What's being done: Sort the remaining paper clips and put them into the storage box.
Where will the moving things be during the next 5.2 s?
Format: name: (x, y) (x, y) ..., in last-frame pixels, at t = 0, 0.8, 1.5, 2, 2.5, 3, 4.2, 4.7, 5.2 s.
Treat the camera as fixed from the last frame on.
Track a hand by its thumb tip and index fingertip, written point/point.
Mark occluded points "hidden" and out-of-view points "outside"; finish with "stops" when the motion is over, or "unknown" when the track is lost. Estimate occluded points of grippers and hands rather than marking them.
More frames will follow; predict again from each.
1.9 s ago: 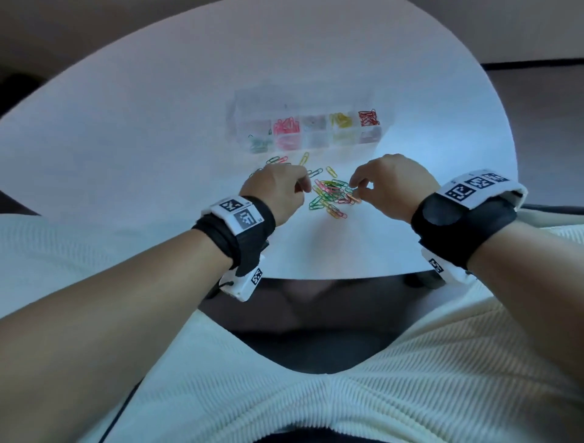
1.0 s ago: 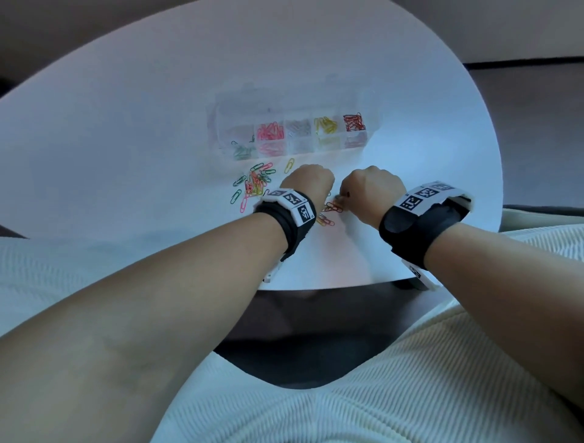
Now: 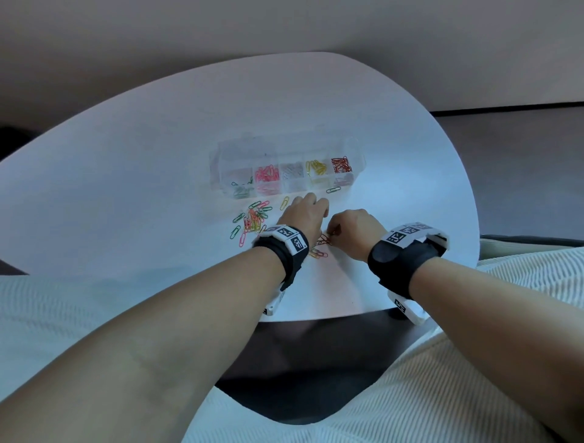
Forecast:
left hand: (311, 222)/(321, 212) (324, 206)/(325, 200) (273, 219)/(275, 233) (296, 235)/(297, 230) (283, 215)/(280, 224) (278, 231)/(295, 219) (206, 151)/(227, 136) (231, 223)/(239, 221) (232, 229)/(241, 228)
right hand: (333, 235)/(328, 235) (346, 220)/(337, 227) (313, 241)/(317, 239) (317, 237)/(319, 238) (319, 228)/(319, 231) (322, 203)/(331, 217) (242, 158)/(233, 145) (291, 196)/(275, 206) (298, 208)/(294, 207)

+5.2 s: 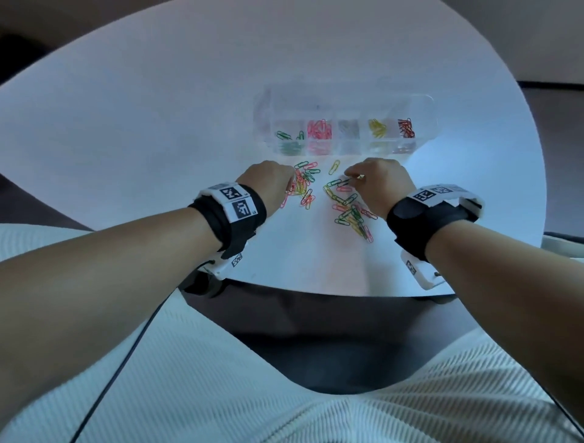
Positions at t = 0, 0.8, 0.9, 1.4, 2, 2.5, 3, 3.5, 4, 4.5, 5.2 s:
left hand: (277, 189)/(286, 190) (277, 169)/(293, 161) (278, 157)/(296, 145) (287, 156)/(288, 161) (282, 174)/(284, 173) (295, 167)/(292, 167) (284, 163)/(282, 163) (275, 156)/(273, 170) (291, 157)/(310, 165) (312, 178)/(309, 176) (303, 111)/(294, 129)
right hand: (352, 176)/(346, 173) (361, 185)/(351, 188) (362, 187)/(351, 189) (334, 178)/(328, 175) (332, 194)/(346, 193) (328, 177)/(332, 189) (318, 172)/(318, 178) (301, 162)/(298, 155) (329, 160)/(331, 163) (360, 212)/(380, 222) (327, 143)/(306, 137)

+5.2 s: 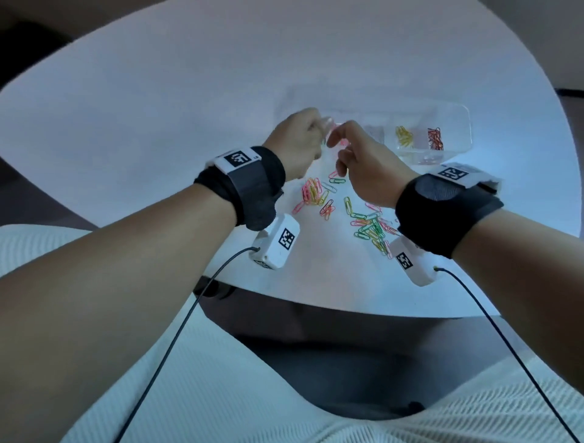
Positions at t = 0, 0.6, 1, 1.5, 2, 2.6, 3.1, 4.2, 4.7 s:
left hand: (330, 120)/(320, 140) (283, 113)/(308, 105) (307, 132)/(324, 103) (347, 182)/(364, 178) (360, 243)/(369, 232) (354, 237)/(353, 239) (357, 224)/(362, 223) (346, 223)/(339, 221) (344, 199)/(337, 209)
right hand: (353, 155)/(331, 147) (312, 125)/(313, 100) (354, 148)/(333, 120) (393, 223)/(388, 218) (390, 240)/(406, 249) (394, 242)/(392, 242) (388, 235)/(388, 231) (416, 221)/(407, 235) (376, 229)/(378, 224)

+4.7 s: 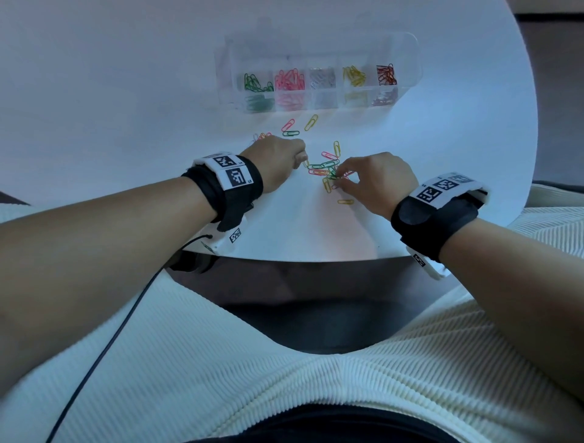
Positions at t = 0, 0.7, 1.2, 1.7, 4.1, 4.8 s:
green paper clip: (317, 166) (317, 166) (315, 175) (307, 181) hidden hidden
left hand: (298, 150)/(293, 162) (303, 157)/(307, 159) (313, 168)/(316, 164) (302, 180)/(297, 176) (234, 27)/(231, 34) (296, 102)/(305, 100)
right hand: (334, 177)/(338, 173) (349, 147)/(363, 166) (336, 166)/(330, 164) (336, 168)/(336, 169) (264, 63)/(264, 42) (348, 157)/(340, 157)

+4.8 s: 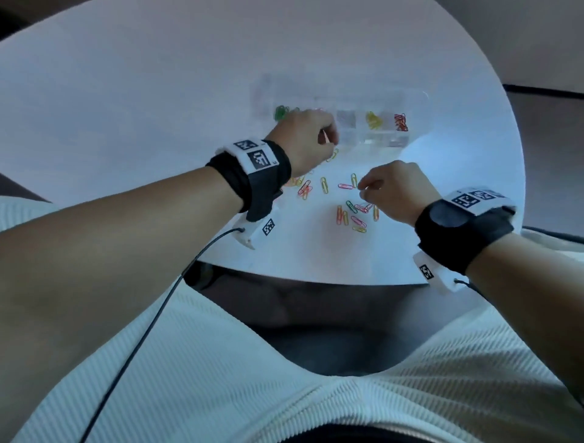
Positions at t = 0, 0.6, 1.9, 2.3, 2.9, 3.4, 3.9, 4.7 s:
green paper clip: (351, 206) (351, 204) (363, 189) (351, 166) (321, 110) hidden hidden hidden
left hand: (328, 137)/(335, 136) (309, 159)/(309, 161) (305, 160)/(313, 158) (300, 169)/(297, 169) (304, 167)/(303, 163) (280, 85)/(291, 83) (335, 163)/(342, 162) (346, 212)/(346, 195)
right hand: (367, 188)/(359, 188) (353, 204)/(354, 206) (364, 195)/(368, 196) (352, 173)/(355, 174) (312, 120)/(309, 121) (322, 111)/(312, 107) (360, 225)/(354, 221) (364, 204)/(368, 200)

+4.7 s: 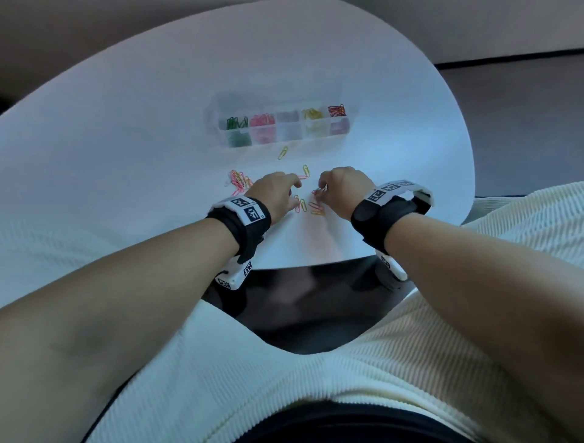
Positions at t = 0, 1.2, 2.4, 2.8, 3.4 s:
left hand: (299, 198)/(299, 184) (278, 199)/(287, 197) (270, 171)/(277, 181) (270, 173)/(282, 184) (264, 152)/(280, 168)
right hand: (317, 189)/(323, 186) (326, 196)/(320, 193) (317, 194)/(317, 190) (329, 182)/(328, 173) (316, 205)/(326, 202)

